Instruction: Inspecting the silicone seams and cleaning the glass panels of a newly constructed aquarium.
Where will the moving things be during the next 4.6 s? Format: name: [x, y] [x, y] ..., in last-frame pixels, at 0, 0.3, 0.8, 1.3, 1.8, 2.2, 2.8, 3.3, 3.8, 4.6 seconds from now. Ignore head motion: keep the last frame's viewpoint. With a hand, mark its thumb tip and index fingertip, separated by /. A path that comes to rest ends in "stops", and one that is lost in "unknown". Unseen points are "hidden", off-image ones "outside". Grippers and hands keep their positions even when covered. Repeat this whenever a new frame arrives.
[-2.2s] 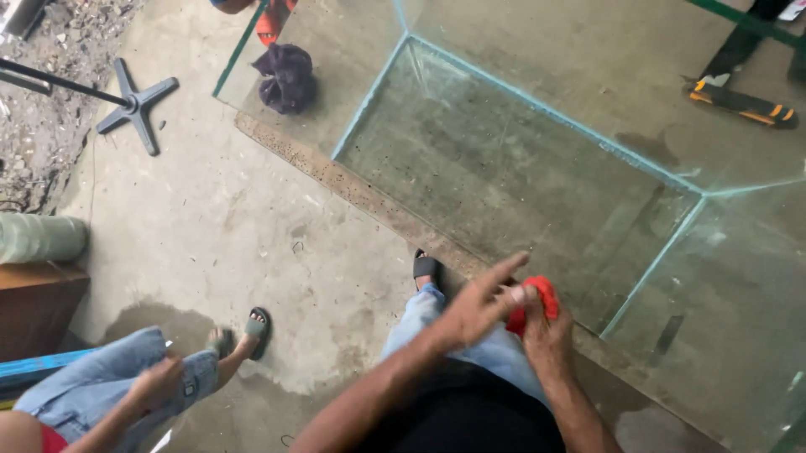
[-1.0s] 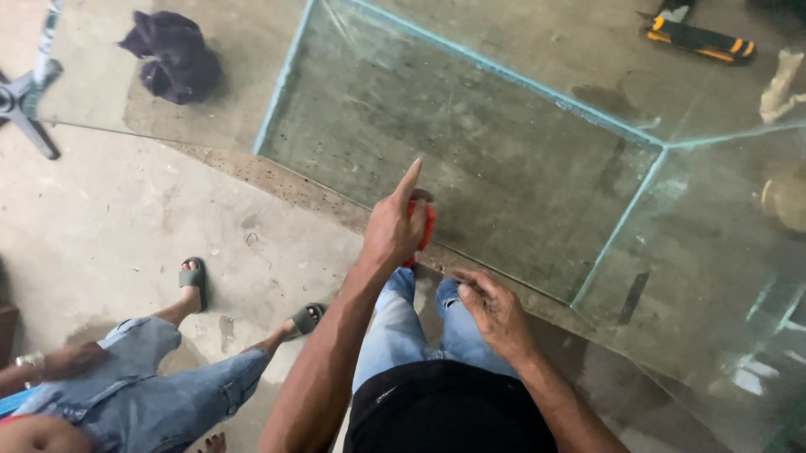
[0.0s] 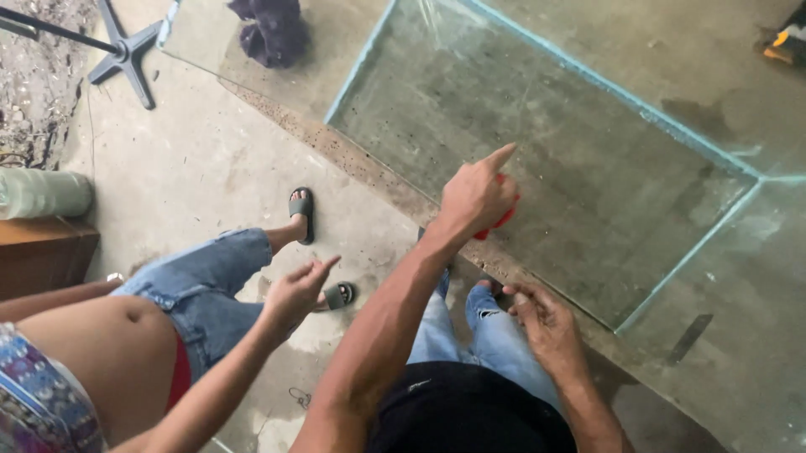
red cloth: [501, 211] [451, 232] [445, 257] [396, 243] [341, 187] [330, 147] [328, 143] stops
left hand: [502, 181]/[514, 146] [458, 197]/[460, 189] [455, 230]/[458, 213] [398, 209]/[400, 212] [349, 168]/[319, 147] [345, 131]/[320, 126] [339, 126]/[329, 125] [330, 118]/[330, 128] stops
right hand: [518, 295]/[507, 290] [505, 293]/[496, 282] [506, 308]/[494, 300] [508, 303]/[499, 294] [497, 293]/[489, 286] [487, 282]/[480, 276] [435, 154]/[449, 138] [364, 92]/[400, 51] [364, 84]/[400, 41] [377, 62]/[408, 25]

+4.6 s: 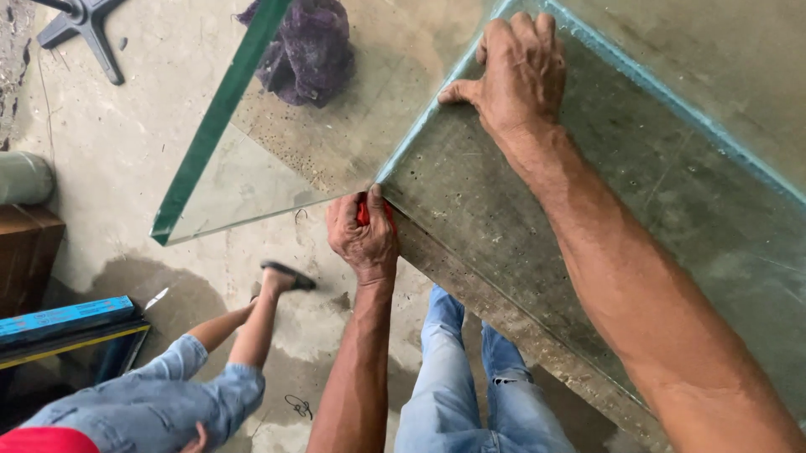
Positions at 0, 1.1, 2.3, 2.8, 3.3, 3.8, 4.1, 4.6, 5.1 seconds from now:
red cloth: [369, 213] [372, 213] [374, 215] [374, 219] [373, 218] [377, 227] stops
right hand: [436, 102]/[488, 61] [465, 56]/[513, 55] [441, 141]/[462, 77] [422, 190]/[423, 126] [399, 229]/[391, 173] [521, 106]/[527, 46] [521, 75]/outside [435, 159]/[446, 102] [411, 210]/[402, 153]

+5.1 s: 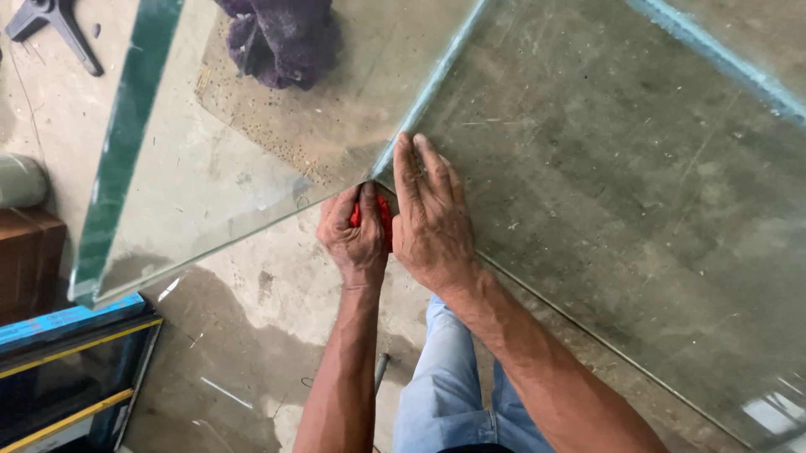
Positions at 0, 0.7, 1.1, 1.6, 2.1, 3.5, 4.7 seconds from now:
red cloth: [375, 218] [372, 230] [369, 233] [374, 232] [378, 232] [538, 384] outside
left hand: [368, 187]/[366, 182] [360, 193]/[363, 183] [349, 201]/[351, 191] [353, 200]/[353, 191] [369, 193]/[363, 180] [541, 359]/[529, 396] outside
right hand: [411, 203]/[398, 141] [400, 225]/[369, 191] [494, 159]/[496, 88] [484, 91]/outside [420, 192]/[435, 104] outside/[567, 376] outside

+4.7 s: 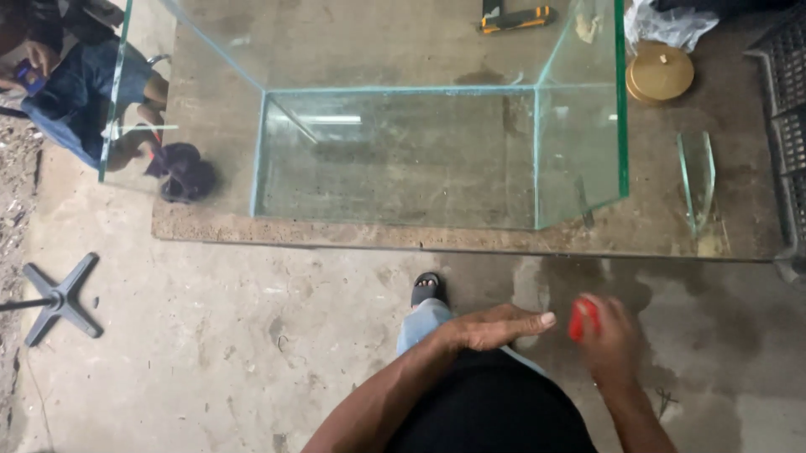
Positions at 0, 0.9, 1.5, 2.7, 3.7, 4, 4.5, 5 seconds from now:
red cloth: [583, 320] [551, 397] [539, 397] [532, 384] [527, 370] [526, 358] [548, 372] [548, 357]
left hand: [550, 317]/[550, 323] [486, 148]/[474, 107] [515, 144]/[534, 112] [440, 138]/[448, 96] [314, 120]/[296, 94] [372, 154]/[352, 136] [345, 121]/[337, 97] [372, 98]/[368, 100]
right hand: [586, 311]/[584, 296] [550, 371]/[558, 372] [542, 372]/[544, 371] [528, 360]/[534, 354] [521, 345]/[527, 344] [518, 331]/[523, 336] [542, 349]/[549, 349] [542, 333]/[548, 335]

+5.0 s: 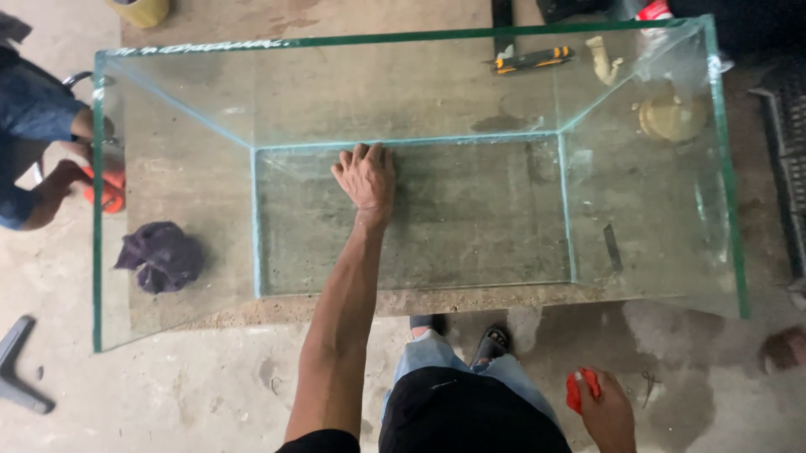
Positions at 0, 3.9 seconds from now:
red cloth: [581, 389] [713, 175]
left hand: [388, 151]/[382, 153] [760, 325]/[714, 329]
right hand: [582, 374]/[584, 373] outside

